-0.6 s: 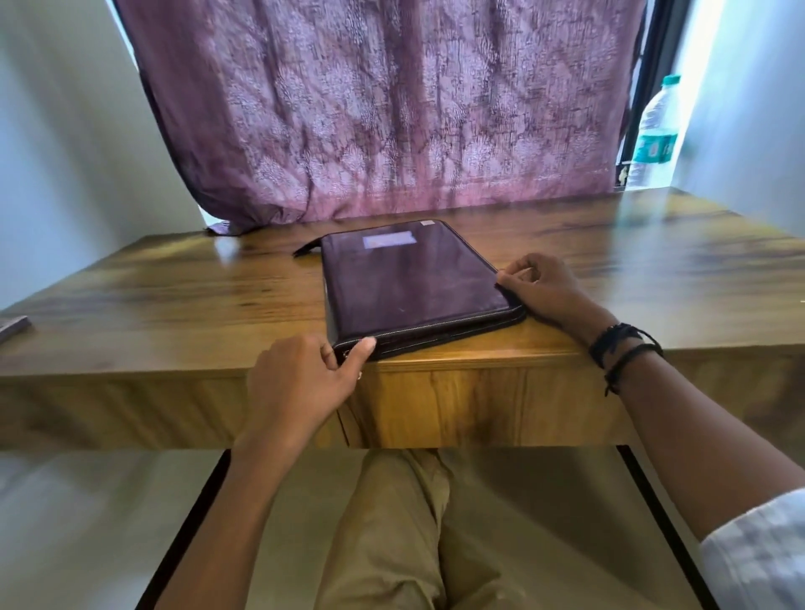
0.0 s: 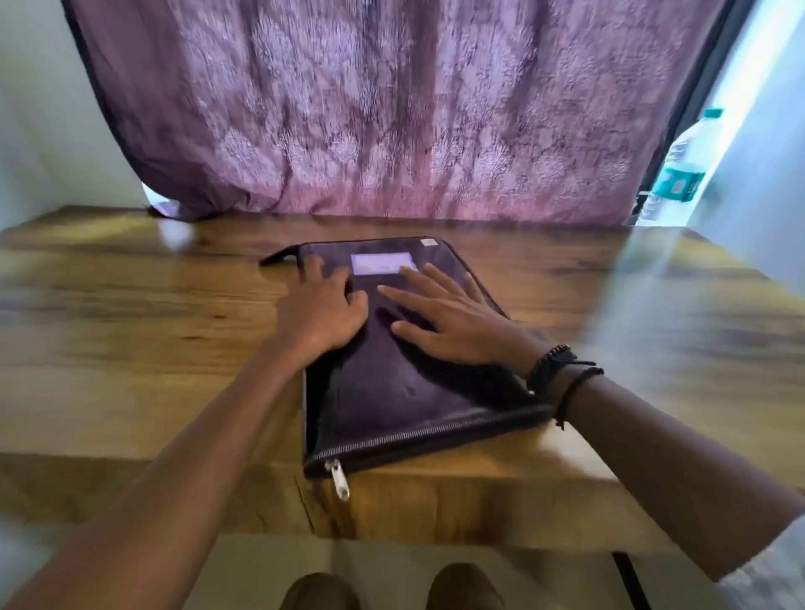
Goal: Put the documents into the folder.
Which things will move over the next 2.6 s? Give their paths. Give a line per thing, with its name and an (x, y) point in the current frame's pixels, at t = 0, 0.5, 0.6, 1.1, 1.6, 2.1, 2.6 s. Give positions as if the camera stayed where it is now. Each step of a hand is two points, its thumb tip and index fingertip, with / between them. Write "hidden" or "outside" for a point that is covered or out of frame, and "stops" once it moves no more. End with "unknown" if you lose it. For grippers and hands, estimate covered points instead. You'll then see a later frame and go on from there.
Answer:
dark zippered document folder: (400, 335) (400, 335) (400, 335) (398, 329) (175, 253) (12, 314) outside
left hand: (359, 290)/(347, 276) (353, 293)/(326, 279) (354, 289)/(309, 283) (330, 300)/(289, 319) (63, 215)/(51, 235) outside outside
right hand: (394, 323)/(381, 284) (400, 291)/(426, 270) (403, 287)/(440, 268) (458, 298)/(473, 313) (248, 231)/(236, 216) (68, 291)/(93, 285) (47, 311)/(59, 287)

